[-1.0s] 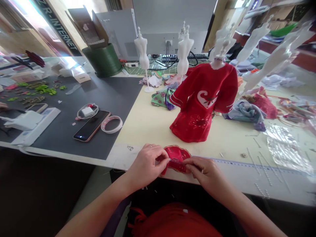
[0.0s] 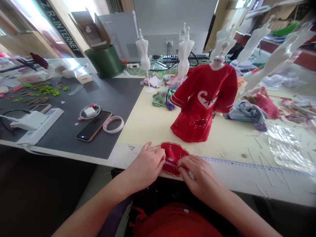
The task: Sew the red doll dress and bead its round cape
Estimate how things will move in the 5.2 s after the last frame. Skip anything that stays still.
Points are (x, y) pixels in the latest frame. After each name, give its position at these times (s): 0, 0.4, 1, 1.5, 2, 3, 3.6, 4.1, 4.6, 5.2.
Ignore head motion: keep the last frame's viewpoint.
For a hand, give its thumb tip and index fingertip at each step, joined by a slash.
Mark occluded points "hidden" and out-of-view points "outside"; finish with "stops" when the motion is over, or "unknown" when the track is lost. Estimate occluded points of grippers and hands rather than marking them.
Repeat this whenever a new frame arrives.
purple bead strip: (171, 164) (173, 162) (169, 171) (169, 171) (171, 164) (169, 162) (169, 162) (169, 163) stops
left hand: (164, 159)/(164, 164) (163, 160)/(167, 164) (165, 167)/(162, 171) (163, 166)/(160, 171) (162, 161)/(163, 164) (161, 158)/(162, 161) stops
right hand: (182, 167)/(179, 171) (184, 163)/(180, 166) (180, 175)/(174, 174) (179, 174)/(177, 176) (182, 164)/(180, 170) (180, 160)/(178, 166) (180, 160)/(178, 166) (180, 161)/(177, 168) (178, 166)/(176, 174) (175, 168)/(174, 176)

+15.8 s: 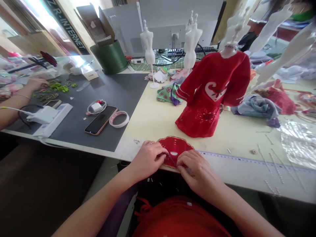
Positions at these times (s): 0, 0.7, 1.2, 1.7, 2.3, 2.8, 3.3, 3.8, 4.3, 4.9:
right hand: (181, 164)/(181, 171) (181, 163)/(180, 171) (182, 163)/(181, 169) (181, 163)/(181, 169) (184, 161)/(183, 167) (185, 160)/(184, 166) (186, 158)/(184, 164) (185, 157)/(184, 163) (186, 158)/(184, 164) (186, 160)/(184, 166)

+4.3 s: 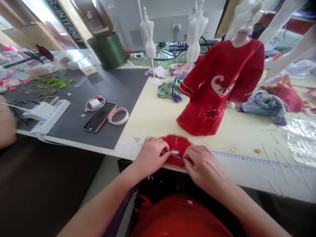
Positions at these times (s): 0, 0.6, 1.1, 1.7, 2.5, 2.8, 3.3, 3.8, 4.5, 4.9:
left hand: (171, 152)/(169, 153) (171, 153)/(168, 153) (172, 153)/(168, 153) (169, 151)/(168, 152) (170, 169)/(174, 167) (171, 169)/(176, 163) (170, 170)/(175, 164) (171, 170)/(177, 164) (172, 171)/(177, 164) (172, 173)/(178, 164)

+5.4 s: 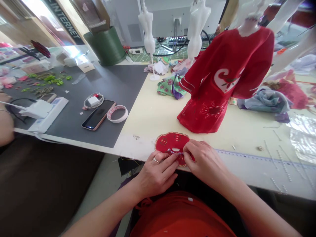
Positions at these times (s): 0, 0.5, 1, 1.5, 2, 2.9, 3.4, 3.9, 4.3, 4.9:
right hand: (188, 151)/(188, 158) (188, 152)/(186, 157) (187, 151)/(187, 156) (188, 151)/(187, 156) (188, 151)/(187, 157) (186, 151)/(187, 158) (184, 149)/(186, 157) (186, 149)/(186, 153) (187, 147)/(185, 148) (188, 147)/(185, 147)

